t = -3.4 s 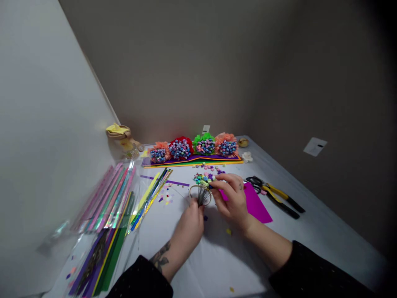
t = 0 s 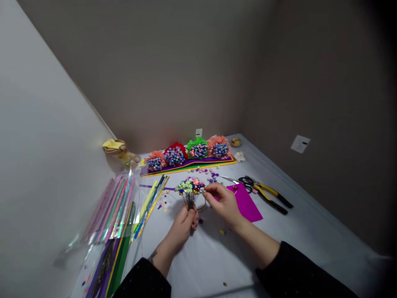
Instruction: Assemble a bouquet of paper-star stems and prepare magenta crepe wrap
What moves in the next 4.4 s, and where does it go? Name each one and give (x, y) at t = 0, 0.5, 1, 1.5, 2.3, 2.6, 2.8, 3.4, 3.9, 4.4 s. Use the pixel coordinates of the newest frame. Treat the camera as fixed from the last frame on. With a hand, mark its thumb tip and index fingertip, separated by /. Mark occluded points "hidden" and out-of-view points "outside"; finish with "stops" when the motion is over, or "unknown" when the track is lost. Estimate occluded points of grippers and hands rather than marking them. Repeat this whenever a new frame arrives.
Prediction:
bouquet of paper-star stems: (190, 193) (187, 189) (132, 188) (136, 188) (154, 186) (164, 186) (164, 187) (148, 187) (159, 186) (166, 185)
red paper star on a wire stem: (232, 200) (232, 200) (232, 200) (232, 200) (232, 200) (232, 200) (232, 200) (233, 195) (240, 191) hidden
left hand: (195, 208)/(196, 213) (191, 205)/(192, 210) (150, 194)/(152, 201) (151, 196)/(155, 201) (165, 198)/(168, 200) (173, 200)/(178, 195) (174, 201)/(177, 196) (163, 195)/(165, 202) (170, 197)/(172, 200) (175, 198)/(176, 203)
right hand: (206, 193)/(205, 193) (213, 189)/(212, 185) (194, 213)/(193, 213) (181, 200)/(179, 198) (169, 199)/(168, 203) (174, 195)/(172, 198) (173, 194)/(173, 197) (226, 207)/(225, 210) (237, 192)/(238, 193) (213, 193)/(211, 197)

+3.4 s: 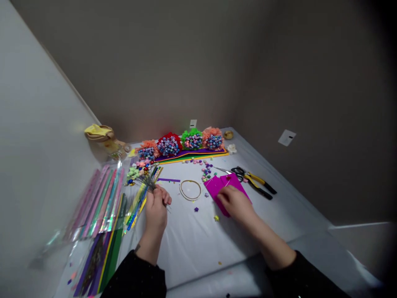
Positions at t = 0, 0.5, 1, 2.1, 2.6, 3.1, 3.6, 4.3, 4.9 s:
bouquet of paper-star stems: (143, 177) (155, 176) (161, 175) (180, 179) (181, 177) (180, 179) (165, 175) (162, 176) (169, 180)
red paper star on a wire stem: (226, 185) (232, 181) hidden (237, 189) stops
left hand: (160, 186)/(161, 192) (168, 187)/(168, 191) (172, 188)/(172, 193) (189, 196)/(190, 193) (186, 192)/(189, 189) (186, 195)/(186, 192) (176, 189)/(177, 194) (173, 188)/(175, 193) (179, 192)/(183, 192)
right hand: (220, 196)/(219, 198) (230, 182)/(230, 182) (208, 183)/(206, 187) (188, 194)/(189, 193) (188, 189)/(184, 192) (189, 189)/(188, 190) (204, 177)/(203, 180) (217, 169)/(216, 172) (188, 195)/(189, 199)

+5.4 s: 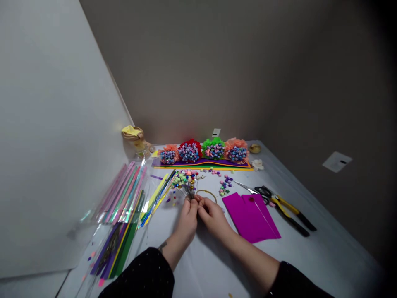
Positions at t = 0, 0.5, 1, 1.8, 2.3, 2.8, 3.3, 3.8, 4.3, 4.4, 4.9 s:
bouquet of paper-star stems: (187, 184) (188, 183) (194, 188) (200, 187) stops
left hand: (195, 199)/(199, 198) (197, 198)/(199, 204) (202, 200)/(201, 207) (205, 205)/(201, 213) (204, 208)/(202, 211) (206, 210)/(205, 211) (204, 208)/(204, 208) (202, 207)/(204, 205) (205, 204)/(203, 211) stops
right hand: (199, 206)/(201, 211) (208, 201)/(207, 205) (215, 203)/(211, 203) (212, 207)/(204, 197) (212, 203)/(206, 193) (214, 202)/(207, 193) (211, 199)/(208, 194) (209, 201)/(208, 197) (209, 205)/(205, 201) (209, 205)/(204, 202) (206, 205)/(201, 200)

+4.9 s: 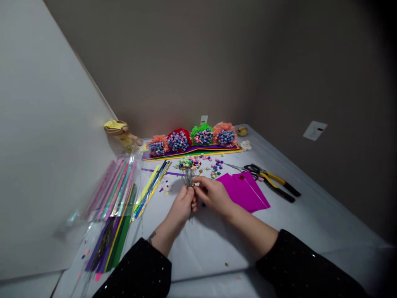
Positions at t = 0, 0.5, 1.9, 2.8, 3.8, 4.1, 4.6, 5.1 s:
bouquet of paper-star stems: (189, 171) (194, 173) (197, 173) (198, 173) (196, 172) stops
left hand: (195, 185)/(193, 193) (201, 188)/(198, 196) (203, 190)/(202, 197) (203, 191)/(201, 199) (199, 191)/(200, 189) (197, 191)/(199, 186) (198, 192)/(197, 193) unknown
right hand: (197, 187)/(192, 184) (206, 175)/(203, 171) (208, 176)/(205, 171) (208, 174)/(205, 172) (205, 178)/(202, 172) (204, 177)/(202, 173) (203, 178)/(202, 175) (202, 180)/(201, 176)

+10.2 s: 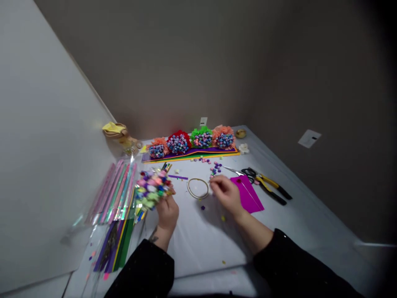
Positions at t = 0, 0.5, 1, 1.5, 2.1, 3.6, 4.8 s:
bouquet of paper-star stems: (153, 189) (172, 169) (171, 172) (171, 172) (170, 172) (171, 174) (177, 176)
left hand: (172, 189)/(172, 195) (180, 183)/(179, 189) (179, 183)/(179, 190) (179, 183)/(178, 190) (177, 182)/(177, 191) (183, 188)/(184, 192) (186, 190)/(189, 193)
right hand: (212, 184)/(211, 185) (231, 173)/(230, 174) (239, 192)/(239, 186) (212, 192)/(203, 185) (214, 190)/(215, 192) (200, 185)/(198, 188) (194, 191)/(193, 194)

